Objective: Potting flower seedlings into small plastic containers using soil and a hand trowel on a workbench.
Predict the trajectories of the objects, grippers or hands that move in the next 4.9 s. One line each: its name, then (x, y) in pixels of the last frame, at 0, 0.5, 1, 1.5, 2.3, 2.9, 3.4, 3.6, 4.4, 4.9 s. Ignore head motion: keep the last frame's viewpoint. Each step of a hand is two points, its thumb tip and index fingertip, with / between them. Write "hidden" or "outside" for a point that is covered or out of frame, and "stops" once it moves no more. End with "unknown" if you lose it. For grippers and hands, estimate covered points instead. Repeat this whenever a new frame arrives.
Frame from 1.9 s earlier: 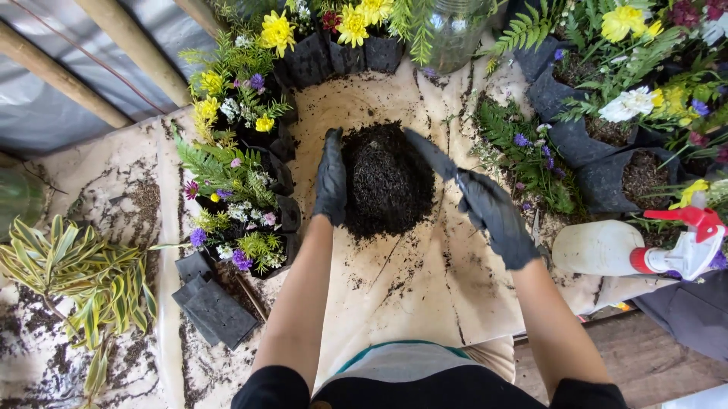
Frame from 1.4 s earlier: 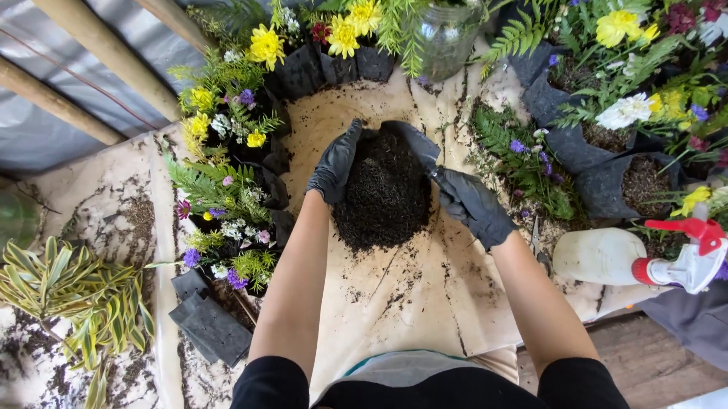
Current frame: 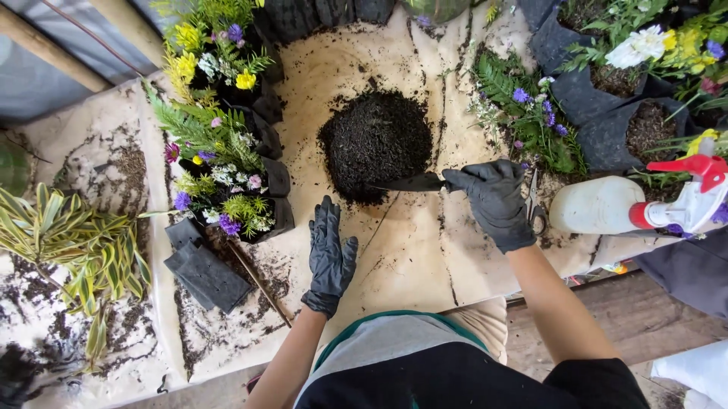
black hand trowel: (419, 184) (434, 149) (457, 167) stops
small black plastic planting bag: (213, 277) (213, 277) (213, 277) (200, 287) (365, 208) (361, 200) (386, 220) (390, 225) (383, 207) (380, 209)
left hand: (355, 238)/(338, 203) (346, 194)/(331, 163) (232, 288)/(220, 282) (199, 300)/(162, 289) (357, 214)/(352, 214) (354, 194)/(356, 202) (393, 224)/(394, 224) (387, 226)/(387, 214) (367, 216)/(370, 211) (370, 218)/(368, 215)
right hand: (437, 187)/(438, 171) (462, 190)/(464, 174) (479, 201)/(471, 190) (483, 226)/(476, 210) (384, 209)/(376, 194) (393, 204)/(396, 197) (390, 194)/(390, 191) (381, 212)/(377, 209) (374, 214)/(367, 211) (374, 245)/(369, 232)

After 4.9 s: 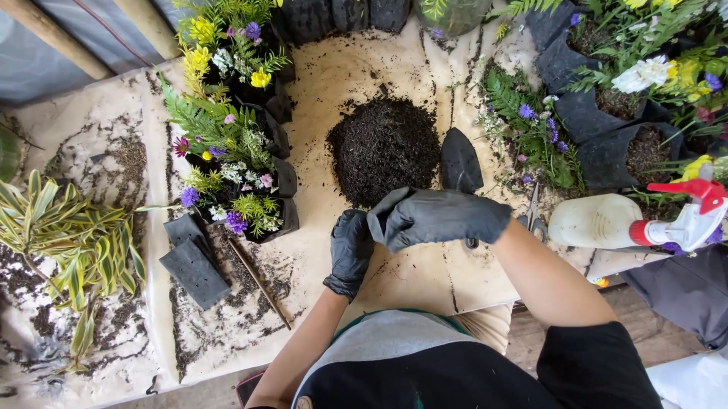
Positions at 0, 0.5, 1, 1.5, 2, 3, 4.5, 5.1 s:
black hand trowel: (462, 173) (462, 173) (462, 173) (462, 173) (467, 164) (392, 219) (360, 221) (390, 159)
small black plastic planting bag: (388, 216) (393, 219) (385, 226) (359, 215) (331, 233) (326, 245) (311, 260) (321, 254)
left hand: (373, 223)/(371, 221) (376, 226)/(372, 227) (374, 232)/(372, 228) (356, 231)/(345, 222) (337, 247)/(317, 227) (330, 262)/(317, 247) (316, 269)/(301, 257) (320, 265)/(309, 246)
right hand: (383, 251)/(377, 238) (394, 242)/(390, 232) (368, 219)/(359, 208) (444, 226)/(471, 197) (487, 200)/(485, 172) (441, 214)/(442, 226) (409, 221)/(404, 230) (437, 180)/(431, 182)

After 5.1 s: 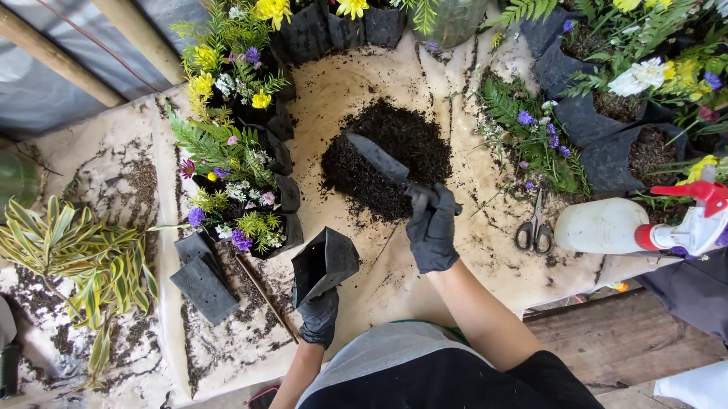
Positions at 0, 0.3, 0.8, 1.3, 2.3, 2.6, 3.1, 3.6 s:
black hand trowel: (389, 167) (385, 201) (332, 191) (384, 168) (398, 188) (331, 209) (362, 143) (408, 208)
small black plastic planting bag: (325, 264) (323, 269) (316, 262) (314, 258) (315, 259) (306, 264) (309, 261) (315, 255)
left hand: (326, 275)/(314, 256) (325, 275)/(307, 259) (322, 276)/(301, 261) (323, 274)/(301, 260) (323, 274)/(299, 258) (320, 273)/(295, 263) (322, 273)/(304, 262) (324, 272)/(306, 260)
right hand: (436, 186)/(431, 187) (432, 225)/(411, 227) (349, 218)/(341, 211) (434, 183)/(408, 181) (429, 213)/(414, 206) (343, 255)/(331, 245) (374, 174)/(368, 162) (464, 233)/(448, 230)

